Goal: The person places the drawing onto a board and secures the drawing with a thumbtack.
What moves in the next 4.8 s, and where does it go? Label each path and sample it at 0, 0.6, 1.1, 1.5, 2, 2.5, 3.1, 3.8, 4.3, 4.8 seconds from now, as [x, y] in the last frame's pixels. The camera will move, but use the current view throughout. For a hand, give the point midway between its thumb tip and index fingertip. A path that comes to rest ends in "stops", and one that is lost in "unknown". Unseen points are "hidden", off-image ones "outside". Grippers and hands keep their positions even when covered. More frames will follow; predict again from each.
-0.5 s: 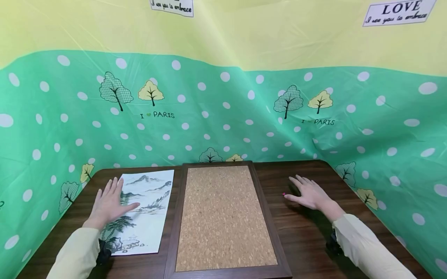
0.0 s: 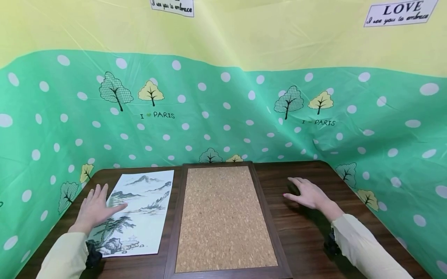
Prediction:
ink landscape drawing on white paper: [138, 210] [138, 210] [138, 210] [138, 210] [138, 210] [135, 209] [131, 202] [137, 189] [174, 191] [202, 197]
left hand: [120, 195] [116, 202] [117, 206] [115, 209] [108, 213] [104, 211] [100, 204] [109, 195] [148, 192] [175, 197]
right hand: [295, 187] [295, 187] [293, 191] [292, 195] [292, 196] [294, 198] [291, 198] [291, 198] [287, 197] [285, 197]

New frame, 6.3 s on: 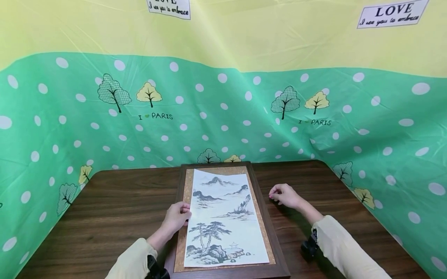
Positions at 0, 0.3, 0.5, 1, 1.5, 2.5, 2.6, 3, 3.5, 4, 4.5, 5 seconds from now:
pink thumbtack: [270, 195] [270, 195] [270, 194] [265, 192] [256, 187] [234, 177] [233, 178] [229, 176] stops
left hand: [197, 213] [196, 212] [193, 209] [180, 202] [184, 205] stops
right hand: [278, 197] [277, 196] [277, 196] [272, 194] [263, 187] [240, 179] [239, 179] [235, 177] [235, 178] [235, 179] [235, 179] [238, 177]

